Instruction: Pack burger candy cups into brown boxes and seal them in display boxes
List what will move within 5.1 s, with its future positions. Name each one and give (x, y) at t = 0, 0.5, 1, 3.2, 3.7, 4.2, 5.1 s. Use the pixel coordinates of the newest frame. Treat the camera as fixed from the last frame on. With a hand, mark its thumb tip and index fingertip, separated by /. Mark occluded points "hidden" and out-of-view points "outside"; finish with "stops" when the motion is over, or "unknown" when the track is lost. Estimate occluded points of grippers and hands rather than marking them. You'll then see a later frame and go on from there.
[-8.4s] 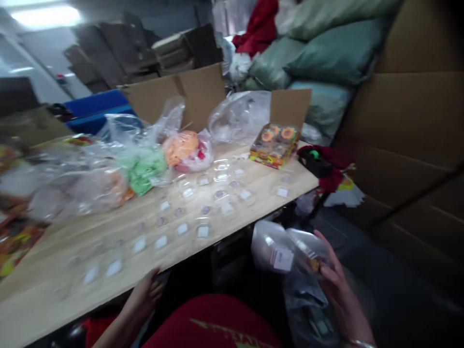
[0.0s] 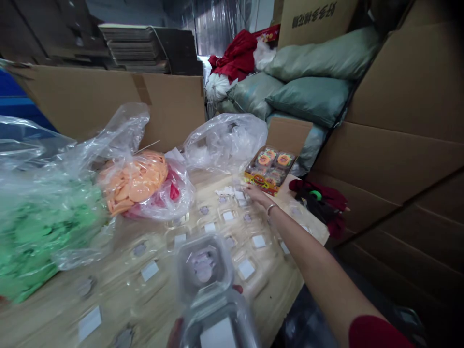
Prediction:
clear clamshell container with white label: (239, 192) (238, 188) (230, 206) hidden hidden hidden hidden
right hand: (244, 190)/(247, 193) (241, 188)/(242, 191) (195, 325)/(210, 305) unknown

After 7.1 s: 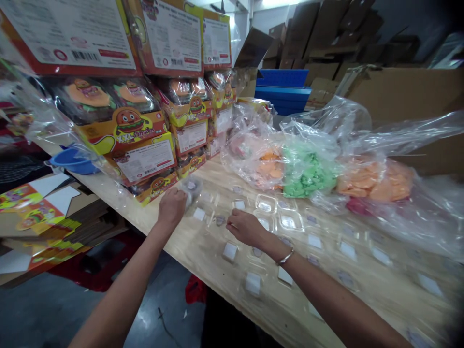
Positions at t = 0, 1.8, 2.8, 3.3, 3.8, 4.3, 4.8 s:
stack of clear plastic clamshell containers: (188, 191) (179, 189) (183, 185) (177, 189) (174, 189) (177, 191) (176, 193)
clear clamshell container with white label: (239, 199) (239, 199) (233, 188) stops
clear clamshell container with white label: (202, 208) hidden (213, 183) stops
right hand: (228, 226)/(229, 229) (235, 236)/(237, 229) (233, 196)/(235, 195) (246, 209)/(246, 207) (258, 212)/(256, 205) (258, 213)/(256, 209) (268, 214)/(268, 210)

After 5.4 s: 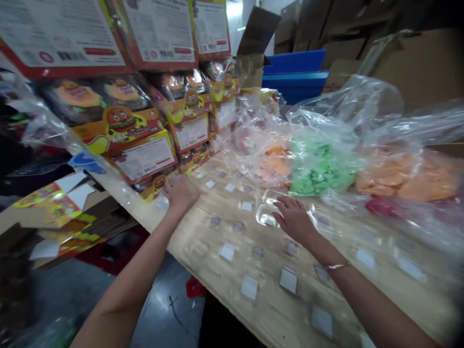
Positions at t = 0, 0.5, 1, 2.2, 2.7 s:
stack of clear plastic clamshell containers: (169, 194) (168, 187) (182, 188) (182, 188) hidden
clear clamshell container with white label: hidden hidden (169, 216) (184, 234) (176, 237)
clear clamshell container with white label: (252, 276) (252, 276) (252, 276) (263, 302) (214, 225)
left hand: (201, 192)/(188, 180) (176, 201)/(164, 187) (192, 218)/(177, 198) (193, 234)/(188, 218) unknown
right hand: (272, 211)/(270, 204) (221, 238)/(220, 236) (211, 236)/(211, 228) (265, 324)/(256, 314) (210, 224)/(207, 234)

